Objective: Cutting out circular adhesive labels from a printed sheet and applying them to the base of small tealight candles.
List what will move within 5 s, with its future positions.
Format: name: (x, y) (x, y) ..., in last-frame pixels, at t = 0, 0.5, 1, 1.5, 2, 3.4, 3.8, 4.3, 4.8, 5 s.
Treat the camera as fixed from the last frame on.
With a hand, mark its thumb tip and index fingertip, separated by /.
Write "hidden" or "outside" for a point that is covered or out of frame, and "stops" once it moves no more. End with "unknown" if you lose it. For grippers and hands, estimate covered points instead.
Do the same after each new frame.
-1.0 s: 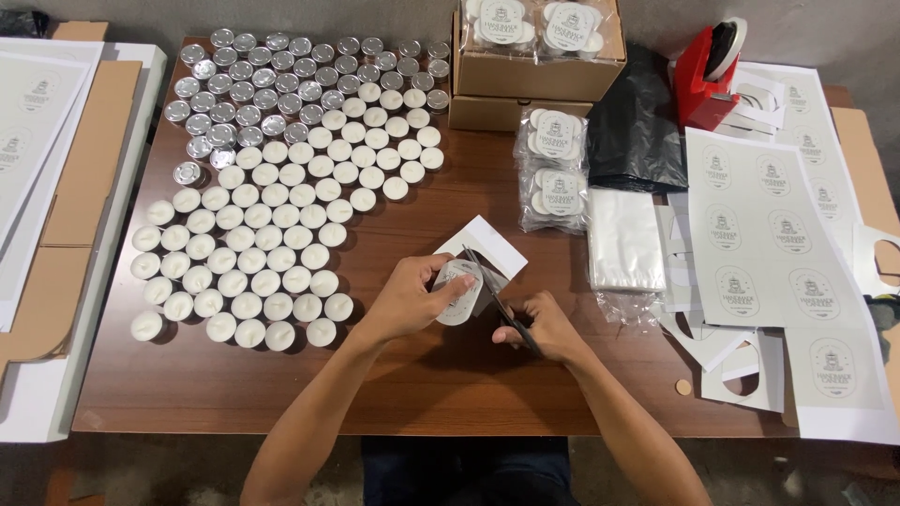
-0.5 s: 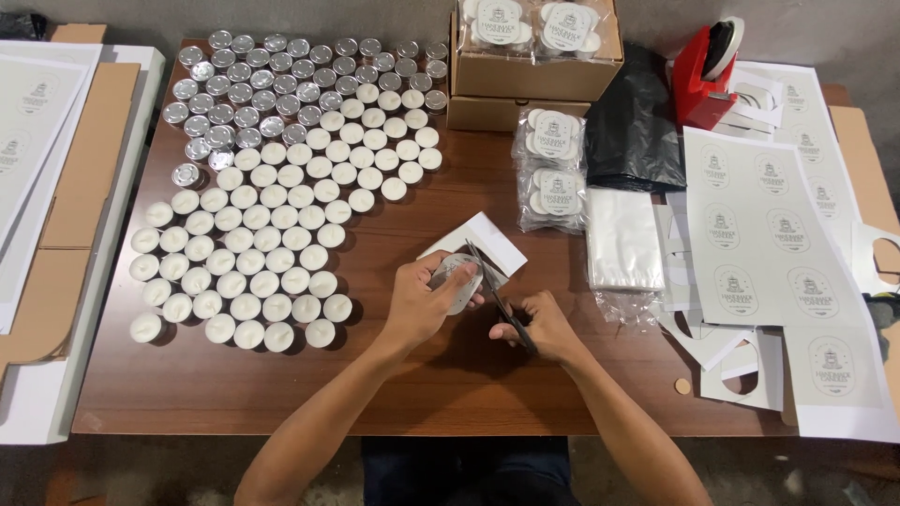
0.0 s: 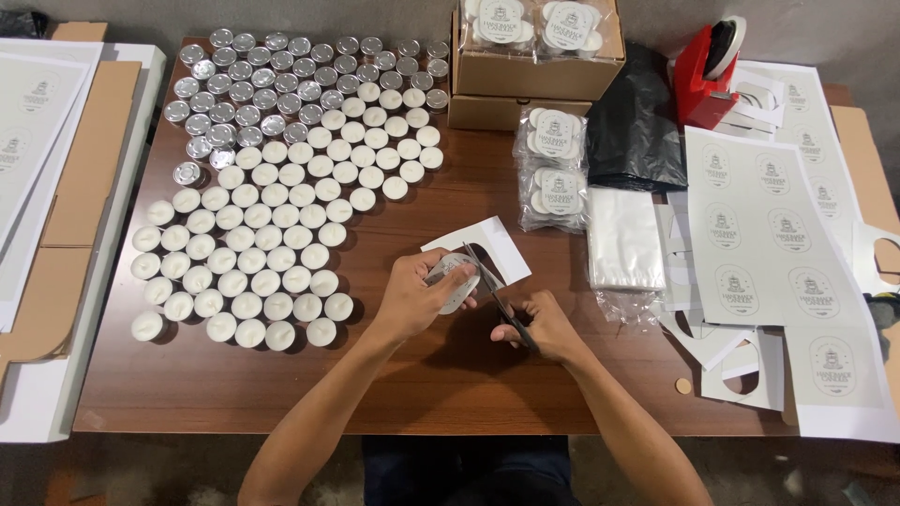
black-handled scissors: (502, 305) (500, 304) (500, 306) (498, 306) (514, 290) hidden hidden (557, 308) stops
oval printed label: (453, 282) (451, 285) (450, 286) (451, 286) (452, 271) (471, 281) (450, 220) stops
white paper offcut with oval hole: (484, 253) (478, 257) (474, 258) (476, 261) (467, 279) (467, 279) (467, 279) (460, 287) (476, 283) (478, 286)
left hand: (474, 269)/(474, 277) (473, 272)/(472, 280) (470, 277)/(470, 284) (471, 278)/(471, 284) (455, 256)/(469, 261) (467, 279)/(465, 264) (400, 221)/(402, 220) (396, 223)/(407, 229) (453, 249)/(460, 251) (458, 252)/(464, 257)
right hand: (485, 336)/(515, 341) (486, 342)/(514, 344) (484, 343)/(512, 344) (485, 342)/(512, 346) (490, 316)/(511, 319) (488, 285)/(493, 268) (469, 231)/(474, 216) (466, 310)/(473, 303) (485, 296)/(500, 266) (508, 258)/(520, 233)

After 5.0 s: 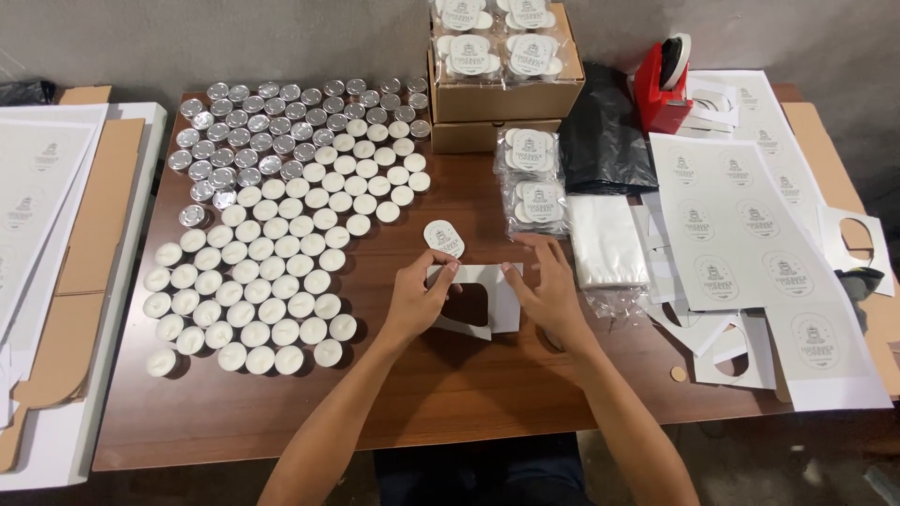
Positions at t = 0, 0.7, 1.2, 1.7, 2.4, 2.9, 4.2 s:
white paper offcut with oval hole: (477, 298) (651, 228) (715, 240) (714, 248) stops
dark gray cloth: (859, 282) (859, 282) (859, 282) (859, 282) (859, 282) (867, 304) (545, 356)
left hand: (455, 267)/(461, 271) (408, 248)/(425, 255) (410, 246)/(428, 261) (417, 250)/(433, 266) (416, 251)/(433, 267) (416, 250)/(434, 270) (506, 330)/(516, 340)
right hand: (501, 268)/(511, 244) (704, 247)/(705, 252) (760, 260)/(769, 260) (773, 316)/(783, 317) (855, 320)/(868, 307) (863, 317)/(870, 315) (559, 368)/(554, 328)

